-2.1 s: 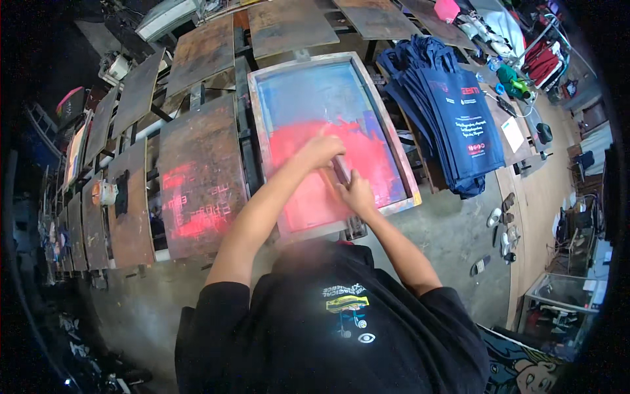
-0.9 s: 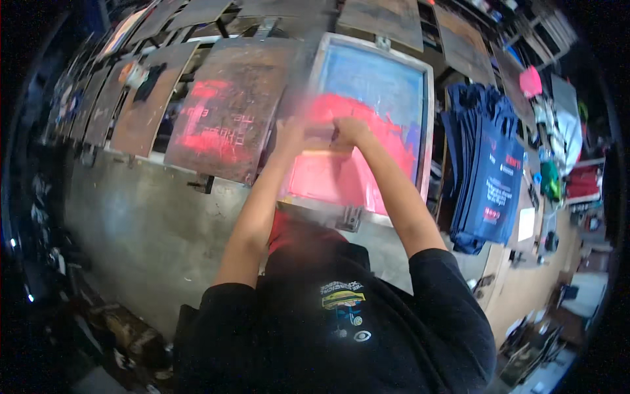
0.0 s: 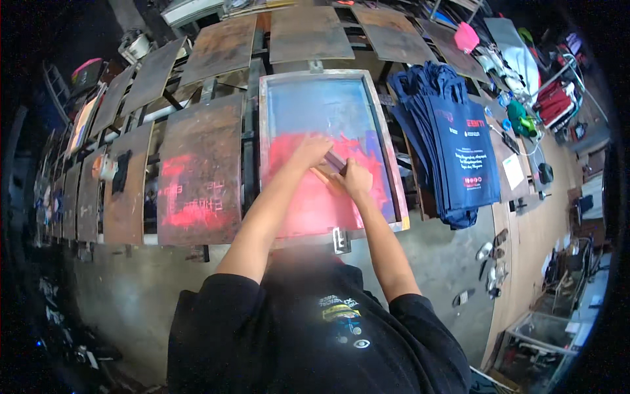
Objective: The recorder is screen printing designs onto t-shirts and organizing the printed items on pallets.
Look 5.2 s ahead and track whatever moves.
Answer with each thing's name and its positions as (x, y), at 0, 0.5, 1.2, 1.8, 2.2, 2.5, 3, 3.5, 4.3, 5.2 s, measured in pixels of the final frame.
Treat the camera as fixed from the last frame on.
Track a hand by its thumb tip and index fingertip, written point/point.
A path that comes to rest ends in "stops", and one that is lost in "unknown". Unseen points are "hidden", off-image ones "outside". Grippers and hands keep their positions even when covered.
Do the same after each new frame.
wooden squeegee: (333, 165) (290, 176) (284, 185) (307, 206) (320, 213) (314, 201) (306, 218) (301, 178) (303, 183) (306, 218)
left hand: (322, 163)/(329, 146) (287, 181)/(278, 166) (284, 196)/(270, 186) (305, 219)/(296, 213) (318, 228)/(312, 223) (308, 216)/(304, 209) (297, 233)/(294, 219) (289, 184)/(289, 176) (292, 190)/(291, 182) (292, 228)/(294, 213)
right hand: (334, 176)/(349, 167) (302, 178)/(301, 162) (297, 182)/(292, 171) (314, 192)/(310, 191) (332, 204)/(326, 202) (329, 192)/(325, 190) (319, 217)/(319, 211) (316, 182)/(317, 177) (319, 184)/(319, 178) (324, 223)/(321, 211)

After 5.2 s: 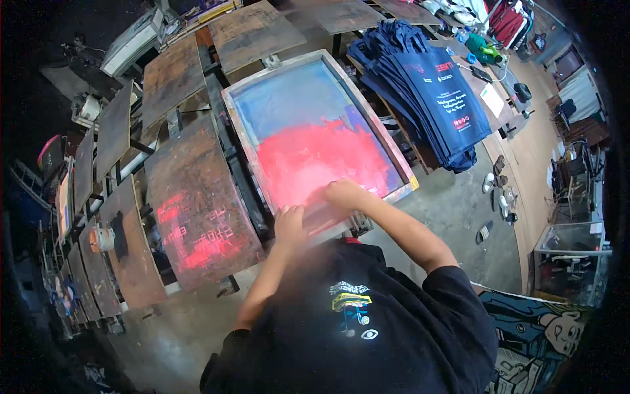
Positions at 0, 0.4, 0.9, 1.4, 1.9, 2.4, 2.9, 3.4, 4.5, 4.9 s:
wooden squeegee: (317, 212) (306, 195) (307, 203) (321, 211) (325, 209) (319, 185) (362, 167) (328, 177) (331, 171) (336, 176)
left hand: (308, 226)/(304, 212) (300, 207)/(290, 193) (305, 213)/(294, 198) (319, 222)/(309, 207) (320, 219)/(310, 206) (308, 197)/(306, 184) (352, 154)/(358, 151) (324, 158)/(326, 157) (324, 156)/(329, 153) (333, 159)/(337, 157)
right hand: (336, 210)/(329, 200) (326, 194)/(319, 182) (323, 192)/(309, 187) (341, 206)/(329, 196) (341, 201)/(333, 190) (335, 187)/(332, 177) (364, 181)/(373, 168) (328, 188)/(339, 176) (335, 182)/(344, 169) (340, 185)/(349, 176)

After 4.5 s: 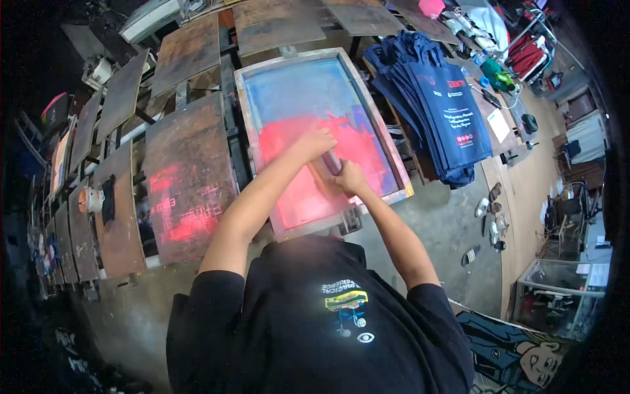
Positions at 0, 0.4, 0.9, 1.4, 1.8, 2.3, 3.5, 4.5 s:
wooden squeegee: (329, 165) (333, 172) (347, 173) (327, 165) (330, 163) (300, 152) (296, 194) (297, 175)
left hand: (325, 149)/(329, 147) (333, 154)/(337, 153) (342, 157)/(346, 156) (325, 150)/(330, 150) (319, 154)/(333, 143) (285, 156)/(288, 137) (294, 205)/(286, 183) (286, 184)/(285, 175)
right hand: (331, 177)/(342, 166) (335, 181)/(346, 174) (349, 186)/(359, 176) (334, 178)/(345, 168) (337, 172)/(348, 160) (309, 159)/(316, 143) (313, 204)/(303, 179) (310, 175)/(310, 170)

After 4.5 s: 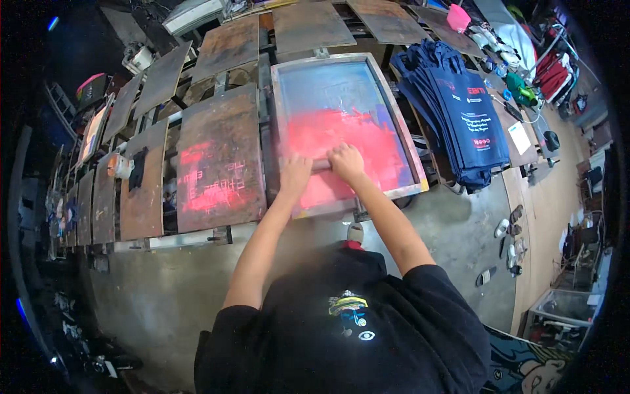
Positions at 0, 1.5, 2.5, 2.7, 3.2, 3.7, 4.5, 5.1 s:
wooden squeegee: (321, 164) (322, 144) (294, 149) (295, 148) (299, 143) (296, 150) stops
left hand: (308, 167)/(308, 159) (294, 184)/(283, 171) (215, 190)/(247, 167) (195, 184)/(227, 158) (272, 164)/(275, 169) (295, 174)/(300, 179) (273, 184)/(273, 184) (281, 185)/(281, 201)
right hand: (332, 163)/(333, 158) (325, 153)/(339, 143) (288, 160)/(299, 148) (288, 159)/(301, 141) (297, 158)/(306, 154) (370, 184)/(378, 184) (406, 165)/(417, 160) (410, 167)/(418, 150)

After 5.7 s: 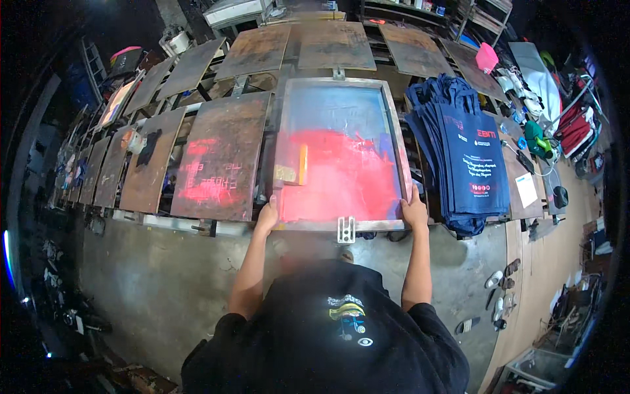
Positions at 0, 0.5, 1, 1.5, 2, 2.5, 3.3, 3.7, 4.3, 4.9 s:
wooden squeegee: (290, 164) (292, 163) (271, 156) (182, 195) (133, 259) (124, 282) (104, 282) (95, 259) (89, 214) (86, 185)
printing screen frame with pink ink: (341, 150) (342, 149) (330, 142) (230, 168) (153, 222) (124, 243) (101, 250) (99, 228) (99, 188) (104, 171)
left hand: (273, 195)/(277, 206) (272, 193)/(276, 203) (249, 188)/(256, 201) (177, 230)/(188, 230) (145, 289)/(155, 288) (142, 306)/(152, 305) (121, 301)/(130, 300) (108, 277)/(115, 278) (95, 234)/(102, 237) (87, 201)/(92, 206)
right hand: (402, 201)/(415, 185) (399, 200)/(402, 205) (395, 202)/(398, 209) (305, 212)/(319, 215) (208, 240)/(223, 239) (163, 232)/(175, 227) (126, 230)/(131, 229) (119, 216)/(126, 215) (119, 182)/(123, 182) (112, 185)/(117, 186)

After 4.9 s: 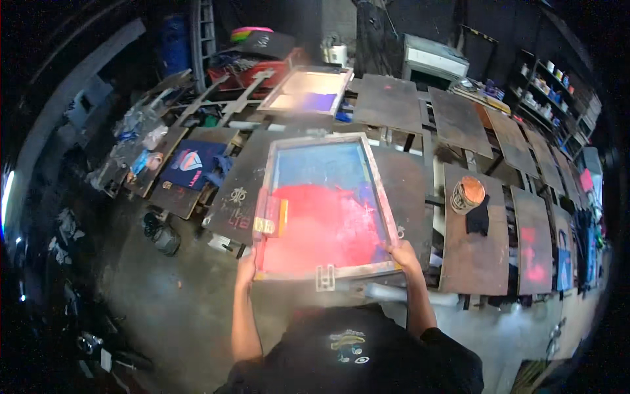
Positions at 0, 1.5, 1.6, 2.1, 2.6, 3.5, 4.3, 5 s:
wooden squeegee: (271, 217) (271, 200) (270, 201) (267, 196) (267, 196) (267, 196) (267, 196) hidden
left hand: (254, 247)/(261, 258) (243, 224)/(246, 226) (239, 223)/(243, 224) (284, 210)/(283, 216) (442, 309)/(439, 311) (511, 327)/(506, 329) (549, 319)/(546, 322) (553, 286)/(545, 283)
right hand: (387, 246)/(390, 249) (354, 265)/(362, 270) (353, 265)/(361, 270) (367, 280)/(369, 282) (464, 351)/(460, 353) (516, 366)/(515, 366) (555, 341)/(554, 340) (565, 322)/(564, 322)

